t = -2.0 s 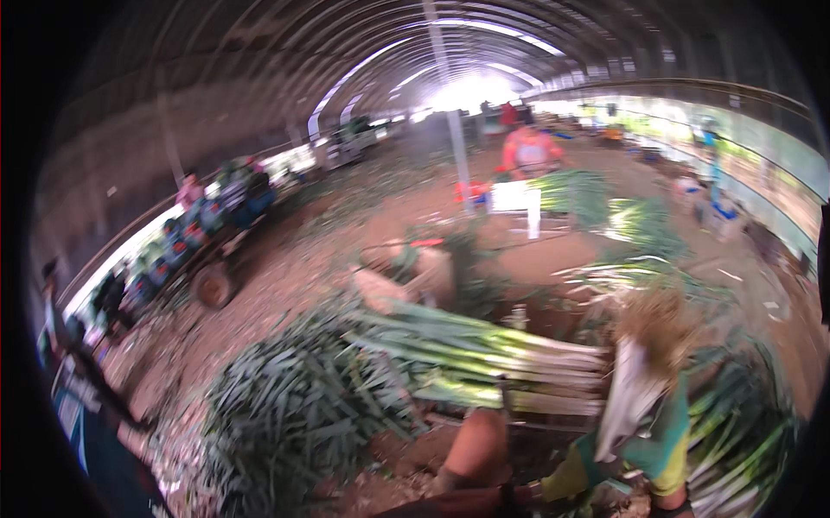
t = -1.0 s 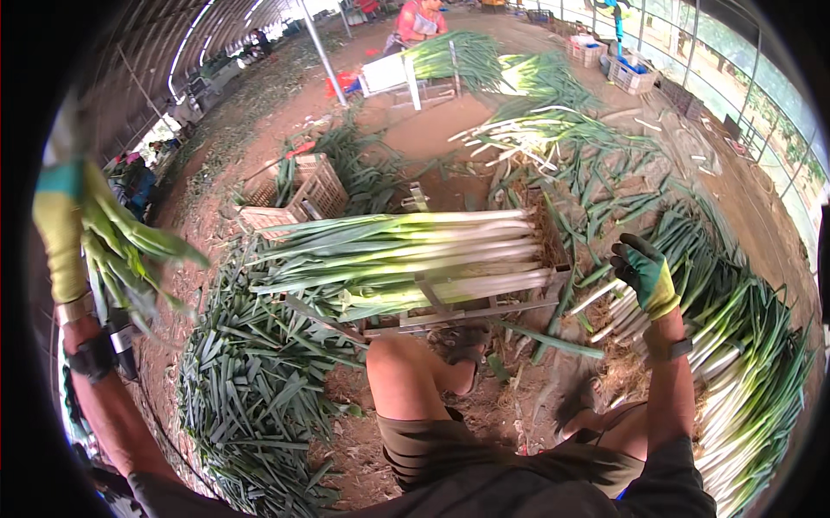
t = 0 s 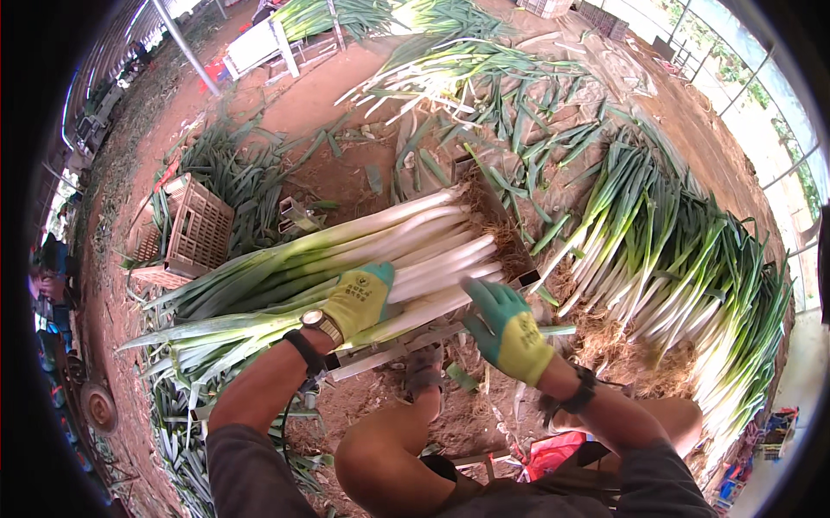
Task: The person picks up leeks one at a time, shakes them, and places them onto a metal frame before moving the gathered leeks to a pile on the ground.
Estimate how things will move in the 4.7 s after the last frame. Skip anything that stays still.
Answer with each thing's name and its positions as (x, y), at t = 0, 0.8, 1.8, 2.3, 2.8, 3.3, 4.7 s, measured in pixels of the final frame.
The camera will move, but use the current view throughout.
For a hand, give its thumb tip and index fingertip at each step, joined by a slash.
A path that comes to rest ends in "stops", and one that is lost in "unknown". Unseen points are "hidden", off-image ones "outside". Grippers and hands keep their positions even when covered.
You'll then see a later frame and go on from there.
bunch of leeks with roots: (363, 295) (313, 327) (288, 320) (281, 321) (274, 317) (277, 317) hidden
left hand: (382, 297)/(381, 280) (311, 380)/(295, 368) (260, 381)/(255, 376) (237, 367)/(235, 361) (214, 353)/(210, 350) (200, 350)/(190, 341) (313, 356)/(312, 316)
right hand: (464, 320)/(462, 288) (435, 274)/(434, 257) (441, 270)/(436, 254) (439, 270)/(434, 254) (445, 268)/(440, 253) (441, 268)/(440, 250) (670, 345)/(668, 332)

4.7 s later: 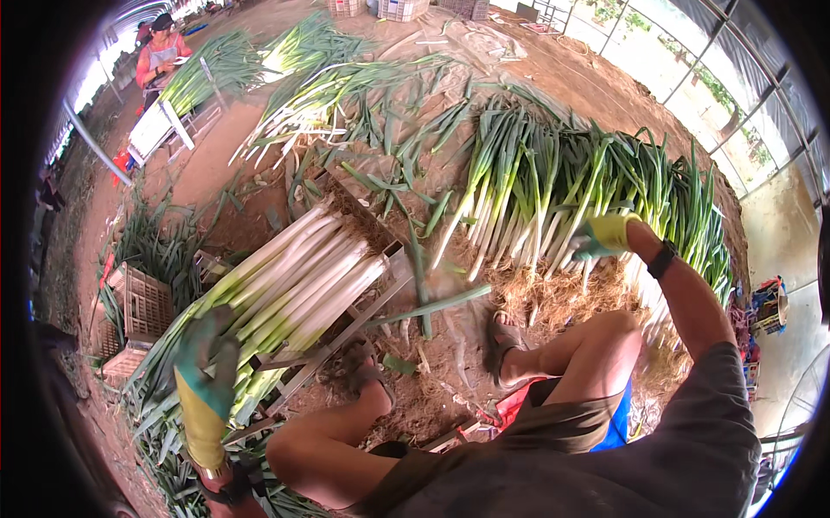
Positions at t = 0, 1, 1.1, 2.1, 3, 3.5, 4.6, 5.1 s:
thick single leek: hidden (499, 220) (499, 220) (511, 173) (510, 214) (494, 206) (578, 246) (400, 237)
left hand: (230, 349)/(222, 319) (388, 349)/(384, 316) (388, 350)/(384, 316) (404, 341)/(401, 321) (395, 357)/(397, 331) (400, 346)/(398, 320) (525, 329)/(482, 284) (298, 398)/(204, 354)
right hand: (568, 263)/(566, 255) (475, 295)/(473, 286) (476, 294)/(473, 285) (521, 163)/(513, 158) (471, 290)/(456, 279) (479, 273)/(475, 271) unknown

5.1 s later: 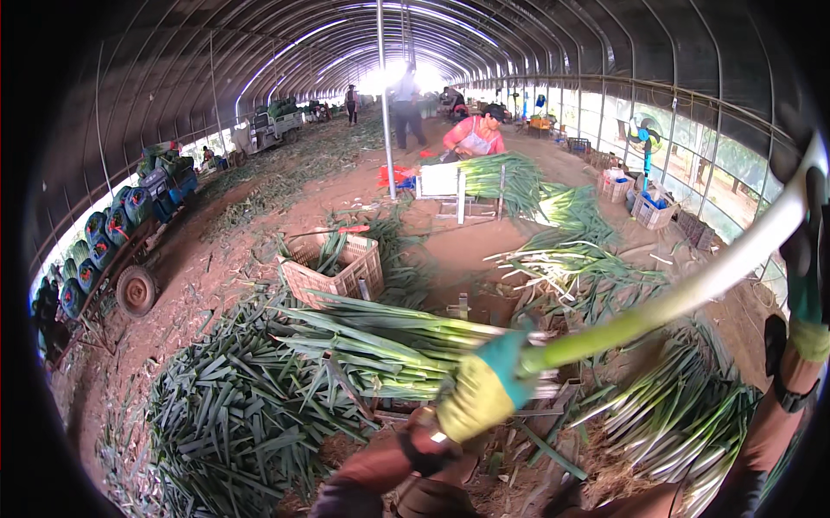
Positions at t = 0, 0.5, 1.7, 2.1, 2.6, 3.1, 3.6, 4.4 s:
thick single leek: (622, 326) (377, 172) (443, 390) (444, 391) (444, 391) hidden hidden hidden
slender single leek: (622, 395) (622, 395) (622, 395) (622, 395) (622, 395) (613, 402) (635, 369) (572, 229)
left hand: (534, 369)/(528, 323) (325, 212)/(332, 169) (428, 379)/(439, 367) (415, 391)/(429, 368) (451, 359)/(460, 347) (492, 391)/(502, 384) (489, 401)/(501, 393) (457, 300)/(437, 255)

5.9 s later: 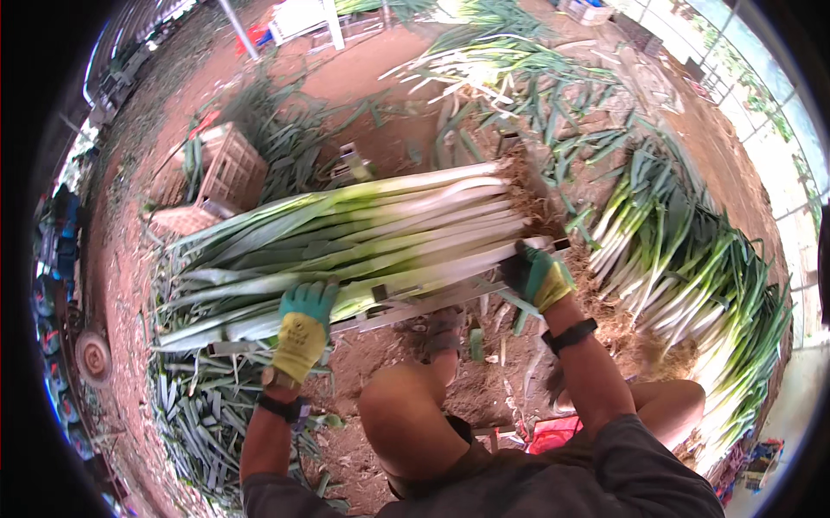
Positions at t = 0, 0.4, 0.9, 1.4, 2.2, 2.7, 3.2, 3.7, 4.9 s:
slender single leek: (383, 285) (357, 296) (367, 291) (452, 283) hidden hidden hidden hidden hidden
bunch of three leeks: hidden hidden hidden (614, 234) (614, 234) (617, 232) (615, 233) (637, 230) (668, 424)
left hand: (324, 310)/(333, 279) (335, 316)/(336, 283) (336, 317)/(328, 286) (385, 334)/(395, 290) (532, 340)/(554, 296) (537, 328)/(542, 304) (531, 343)/(542, 311) (528, 353)/(542, 321) (666, 422)/(703, 376)
right hand: (518, 242)/(511, 247) (470, 273)/(469, 240) (473, 273)/(470, 253) (535, 246)/(536, 227) (579, 268)/(605, 272) (580, 262)/(604, 270) (578, 265)/(589, 269) (614, 266)/(611, 268) (688, 471)/(676, 461)

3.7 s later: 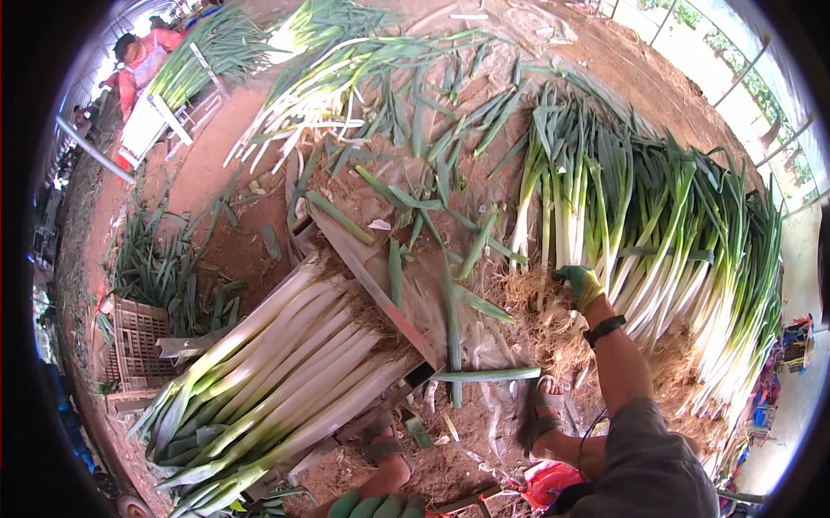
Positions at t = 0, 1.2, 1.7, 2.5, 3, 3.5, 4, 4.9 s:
bunch of three leeks: (571, 218) outside outside outside (450, 515) outside outside outside
left hand: outside/(413, 503) outside unknown
right hand: (556, 272)/(553, 276) outside unknown

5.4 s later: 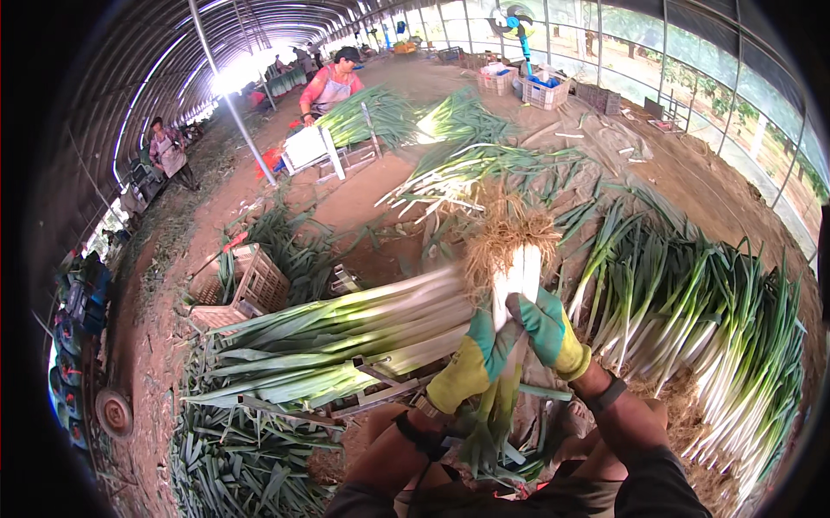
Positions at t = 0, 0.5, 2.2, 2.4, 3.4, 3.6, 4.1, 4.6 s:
bunch of three leeks: (508, 343) (521, 350) hidden (69, 287) (377, 300) (375, 301) (344, 313) (361, 306)
left hand: (512, 324)/(509, 292) (524, 356)/(532, 333) unknown
right hand: (515, 302)/(502, 296) (504, 332)/(504, 318) (584, 252)/(577, 241) (572, 268)/(566, 258) (433, 312)/(431, 278) (425, 311)/(418, 275) (430, 305)/(424, 276) (429, 303)/(423, 284)

